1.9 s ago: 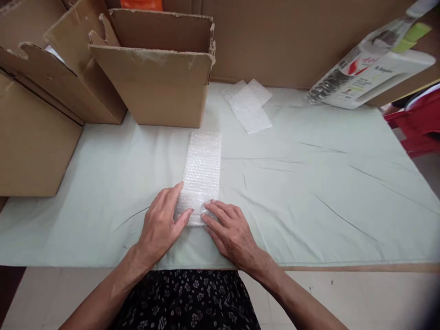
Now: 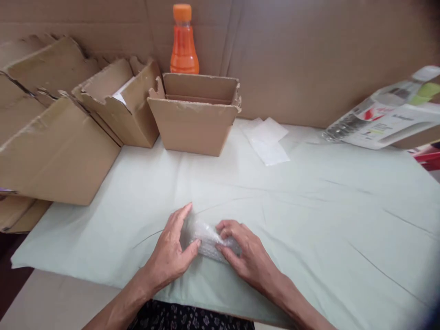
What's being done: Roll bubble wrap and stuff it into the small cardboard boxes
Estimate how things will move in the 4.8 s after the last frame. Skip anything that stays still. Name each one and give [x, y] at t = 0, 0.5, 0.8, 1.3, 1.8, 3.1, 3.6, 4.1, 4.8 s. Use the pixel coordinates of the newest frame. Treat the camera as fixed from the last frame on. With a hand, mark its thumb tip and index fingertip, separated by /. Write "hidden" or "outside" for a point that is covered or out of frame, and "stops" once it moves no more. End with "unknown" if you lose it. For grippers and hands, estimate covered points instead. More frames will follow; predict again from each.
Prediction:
small cardboard box with red snack packets: [195, 115] [195, 115] [201, 115] [183, 155] [172, 169] [178, 158] [188, 158] [96, 178] [92, 160]
bubble wrap strip: [210, 240] [227, 232] [229, 231] [284, 227] hidden [182, 171] [92, 146] stops
left hand: [193, 234]/[192, 205] [181, 183]/[188, 173] [178, 114]/[186, 107] [149, 178]/[163, 175] [134, 191]/[143, 191] [137, 174]/[140, 168] [148, 186]/[135, 163] [121, 254]/[84, 236] [147, 233]/[142, 213]
right hand: [222, 240]/[222, 239] [237, 225]/[236, 221] [240, 221]/[239, 219] [290, 217]/[289, 213] unknown

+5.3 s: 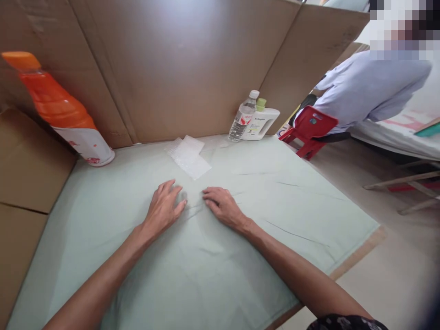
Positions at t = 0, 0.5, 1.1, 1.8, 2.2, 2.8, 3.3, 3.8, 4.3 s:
bubble wrap strip: outside outside outside outside outside outside [168, 146] stops
left hand: [180, 201]/[181, 192] [186, 198]/[185, 188] [166, 254]/[172, 240] [168, 248]/[168, 238] [167, 250]/[170, 243] [167, 251]/[170, 242] outside unknown
right hand: [207, 201]/[201, 200] [218, 190]/[214, 190] [180, 172]/[179, 168] outside outside outside [147, 185]/[146, 178] [144, 186]/[143, 182] [130, 180]/[128, 163]

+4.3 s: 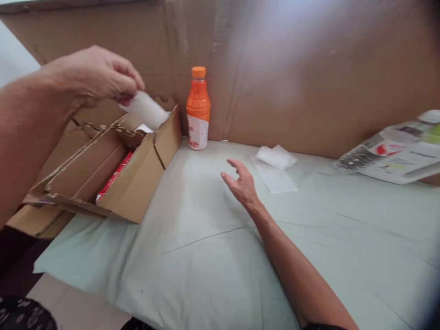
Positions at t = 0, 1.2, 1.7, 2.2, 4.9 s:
bubble wrap piece: [146, 110] [267, 153] hidden hidden hidden
bubble wrap roll: hidden [124, 97] [227, 113] [235, 139] hidden
long bubble wrap piece: [63, 163] [63, 163] [63, 163] [48, 173] hidden
left hand: [135, 72]/[134, 87] [116, 106]/[113, 105] [110, 115]/[120, 106] [87, 150]/[89, 152] unknown
right hand: [222, 172]/[224, 158] [225, 172]/[224, 168] [231, 119]/[243, 100] [215, 164]/[214, 159] [239, 154]/[247, 146]

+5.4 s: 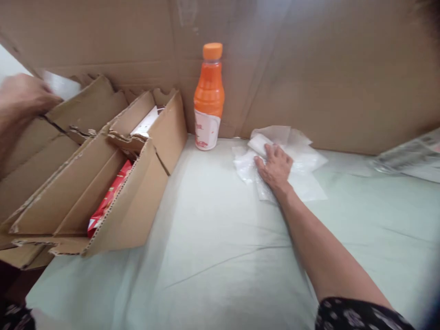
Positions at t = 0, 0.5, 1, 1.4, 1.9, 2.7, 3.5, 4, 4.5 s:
small cardboard box with red snack packets: [100, 197] [100, 197] [100, 197] [100, 197] [100, 197] [93, 196] [210, 225] [265, 203] hidden
bubble wrap strip: hidden [252, 127] [261, 143] [261, 143] [261, 143] [261, 143] [261, 143] [295, 145] [349, 149]
right hand: [256, 158]/[265, 147] [281, 171]/[286, 156] [278, 195]/[277, 181] [251, 187]/[252, 174] [249, 174]/[251, 165] [244, 200]/[238, 194] [278, 263]/[255, 246] unknown

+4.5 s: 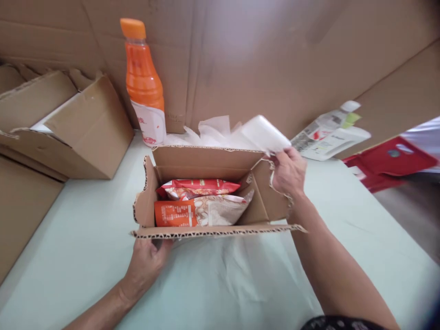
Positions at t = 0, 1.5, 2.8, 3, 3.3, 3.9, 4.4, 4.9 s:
small cardboard box with red snack packets: hidden [183, 145] [179, 157] [179, 157] [179, 157] [179, 157] [182, 151] [182, 157]
bubble wrap strip: [265, 136] [258, 223] [210, 311] [197, 270] [186, 260] [184, 259] [193, 262] [193, 262]
right hand: [272, 151]/[270, 151] [209, 174]/[211, 163] [221, 276]/[203, 252] [227, 258]/[225, 259] [248, 285]/[246, 277] [226, 252]/[218, 238] [215, 170]/[218, 151] [208, 177]/[211, 167]

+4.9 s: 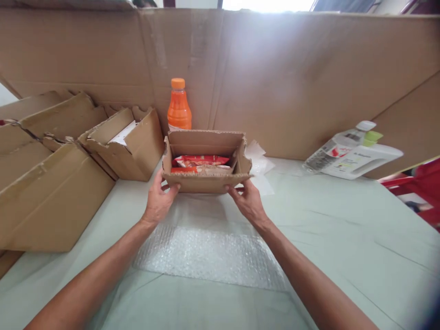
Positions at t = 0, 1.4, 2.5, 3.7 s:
bubble wrap strip: [210, 257] [216, 298] [199, 247] [198, 289]
left hand: [178, 182]/[171, 166] [181, 207]/[187, 191] [181, 298]/[193, 267] [180, 299]/[190, 270]
right hand: [225, 183]/[227, 176] outside/[238, 301] [219, 292]/[208, 287] [207, 304]/[199, 283]

